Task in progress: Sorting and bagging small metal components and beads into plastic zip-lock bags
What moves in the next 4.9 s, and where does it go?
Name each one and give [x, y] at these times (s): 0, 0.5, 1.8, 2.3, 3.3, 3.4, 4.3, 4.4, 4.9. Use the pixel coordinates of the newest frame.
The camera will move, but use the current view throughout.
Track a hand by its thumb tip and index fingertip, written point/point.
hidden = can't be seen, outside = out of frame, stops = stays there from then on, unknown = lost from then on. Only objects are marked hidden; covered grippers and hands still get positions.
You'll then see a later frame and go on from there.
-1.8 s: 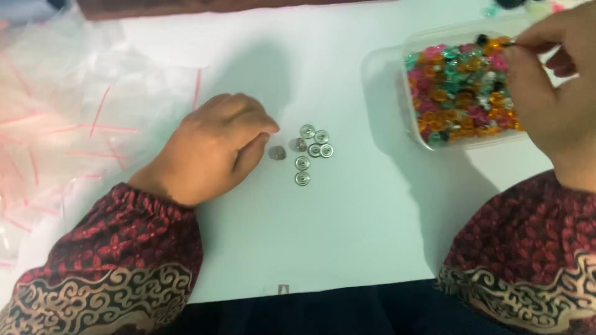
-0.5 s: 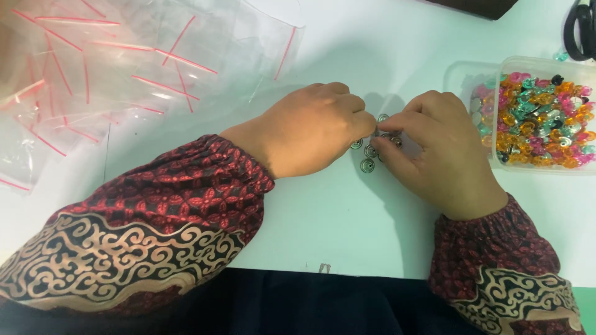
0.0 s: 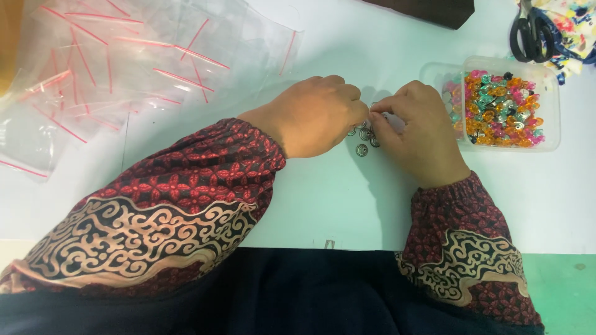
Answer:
clear plastic tub of colorful beads: [510, 105] [510, 105] [510, 105] [510, 105] [510, 105] [510, 105] [510, 105] [510, 116] [497, 139]
round silver metal button: hidden hidden hidden [384, 105] [383, 105] [383, 106] [397, 113] stops
round silver metal button: hidden hidden [378, 143] [384, 134] [395, 129] stops
left hand: [346, 121]/[346, 122] [366, 163]/[383, 99] [374, 142]/[384, 93] [371, 142]/[384, 85] [367, 136]/[382, 121] [368, 138]/[376, 122] [419, 212]/[443, 177] [424, 208]/[449, 174] [456, 234]/[484, 197]
right hand: [372, 112]/[374, 110] [397, 112]/[376, 103] [380, 121]/[375, 110] [384, 141]/[385, 103] [377, 138]/[383, 99] [375, 138]/[381, 100] [494, 134]/[484, 107] [486, 146]/[483, 119] [507, 212]/[498, 204]

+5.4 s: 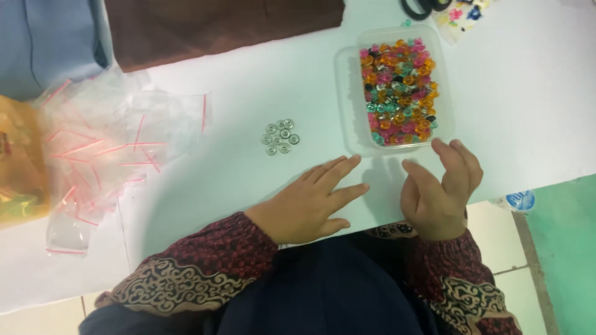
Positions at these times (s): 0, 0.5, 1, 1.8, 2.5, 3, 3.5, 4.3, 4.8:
small clear zip-lock bag with red seal: [184, 114] [184, 114] [204, 118] [227, 91] [253, 112] [247, 98] [239, 103] [257, 113] [261, 123]
left hand: [346, 223]/[367, 185] [257, 126]/[254, 97] [215, 139]/[194, 123] [240, 108]/[233, 96] [262, 128]/[253, 116] [232, 107]/[232, 102] [215, 100]/[213, 87] [267, 117]/[258, 92] [273, 133]/[259, 98]
right hand: [420, 165]/[407, 164] [276, 86]/[265, 70] [282, 92]/[277, 80] [274, 100]/[269, 94] [266, 110]/[261, 108] [269, 103]/[266, 101] [267, 111]/[263, 114] [258, 121]/[263, 126] [265, 126]/[265, 128]

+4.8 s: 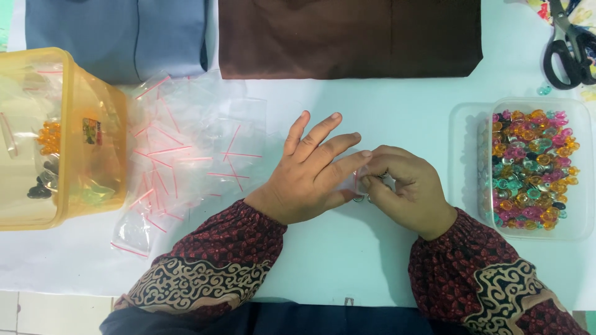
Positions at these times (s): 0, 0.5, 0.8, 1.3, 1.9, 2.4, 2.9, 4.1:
small clear zip-lock bag with red seal: [361, 175] [357, 178] [358, 179] [334, 151] [331, 149] [325, 157] [329, 154] [347, 173]
left hand: [362, 181]/[371, 153] [365, 189]/[365, 150] [361, 179]/[366, 154] [352, 167]/[341, 128] [348, 166]/[337, 124] [348, 179]/[336, 128] [349, 175]/[341, 128] [364, 198]/[363, 149]
right hand: [362, 176]/[362, 180] [364, 174]/[357, 178] [361, 170]/[361, 172] [404, 143]/[401, 134] [378, 174]/[374, 168] [379, 172]/[377, 171] [386, 174]/[380, 165] [393, 166]/[393, 170]

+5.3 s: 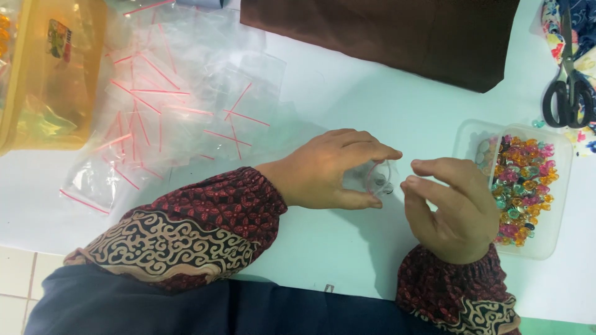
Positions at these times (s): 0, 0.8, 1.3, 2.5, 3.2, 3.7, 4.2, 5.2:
small clear zip-lock bag with red seal: [371, 177] [365, 165] [360, 154] [365, 168] [359, 149] [364, 160] [323, 88] [366, 178]
round silver metal button: [387, 188] [387, 188] [387, 188] [418, 183] hidden hidden hidden hidden
round silver metal button: [379, 178] [379, 178] [379, 178] hidden [378, 184] [433, 174] hidden hidden
left hand: [379, 206]/[398, 158] [376, 191]/[391, 139] [372, 179]/[386, 127] [370, 192]/[391, 146] [373, 173]/[383, 124] [373, 187]/[386, 137] [336, 94]/[332, 50] [374, 207]/[394, 161]
right hand: [407, 181]/[412, 182] [394, 159]/[389, 157] [418, 166]/[415, 170] [424, 183]/[424, 195] [384, 191]/[383, 185] [438, 173]/[446, 176] [390, 177]/[398, 164] [400, 185]/[413, 169]

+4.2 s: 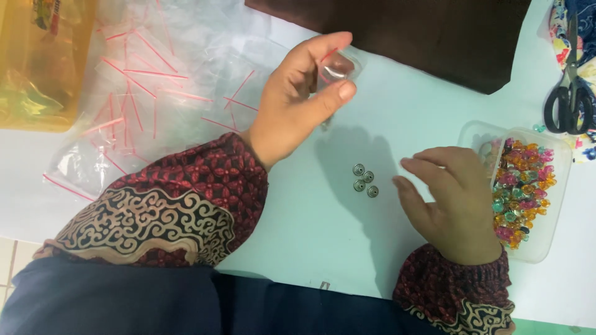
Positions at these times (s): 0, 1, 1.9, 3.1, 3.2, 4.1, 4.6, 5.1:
small clear zip-lock bag with red seal: [335, 79] [373, 175] [367, 152] [362, 143] [366, 151] [355, 109] [373, 166] [370, 167]
round silver metal button: [368, 176] hidden [413, 168] hidden hidden hidden hidden hidden
round silver metal button: [359, 169] hidden hidden [406, 157] [445, 172] hidden hidden hidden
round silver metal button: [359, 185] [359, 185] [359, 185] [359, 185] [359, 185] [408, 194] [446, 201] hidden
left hand: [349, 86]/[346, 39] [379, 205]/[403, 159] [379, 181]/[394, 128] [377, 168]/[389, 116] [376, 177]/[394, 126] [372, 134]/[374, 86] [382, 193]/[401, 145] [384, 194]/[401, 143]
right hand: [397, 175]/[406, 162] [408, 184]/[423, 168] [414, 165]/[421, 166] [412, 155]/[407, 157] [452, 165]/[450, 176] [358, 197]/[355, 194] [446, 196]/[445, 209] [370, 177]/[378, 158]

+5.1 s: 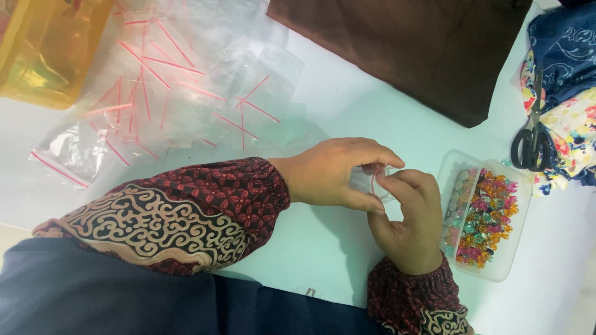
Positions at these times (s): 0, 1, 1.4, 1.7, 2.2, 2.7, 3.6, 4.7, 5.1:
small clear zip-lock bag with red seal: [372, 181] [383, 161] [385, 163] [373, 167] [371, 168] [370, 167] [373, 152] stops
left hand: [382, 207]/[402, 163] [369, 154]/[371, 154] [367, 156]/[369, 155] [367, 161]/[374, 157] [366, 159]/[372, 158] [371, 153]/[376, 160] [364, 157]/[359, 156] [347, 160]/[349, 155] [348, 162]/[355, 149]
right hand: [371, 189]/[381, 173] [381, 172]/[385, 174] [385, 168]/[392, 165] [367, 175]/[375, 171] [382, 168]/[386, 166] [399, 163]/[397, 162] [399, 157]/[400, 149] [380, 165]/[381, 149] [371, 161]/[375, 138]

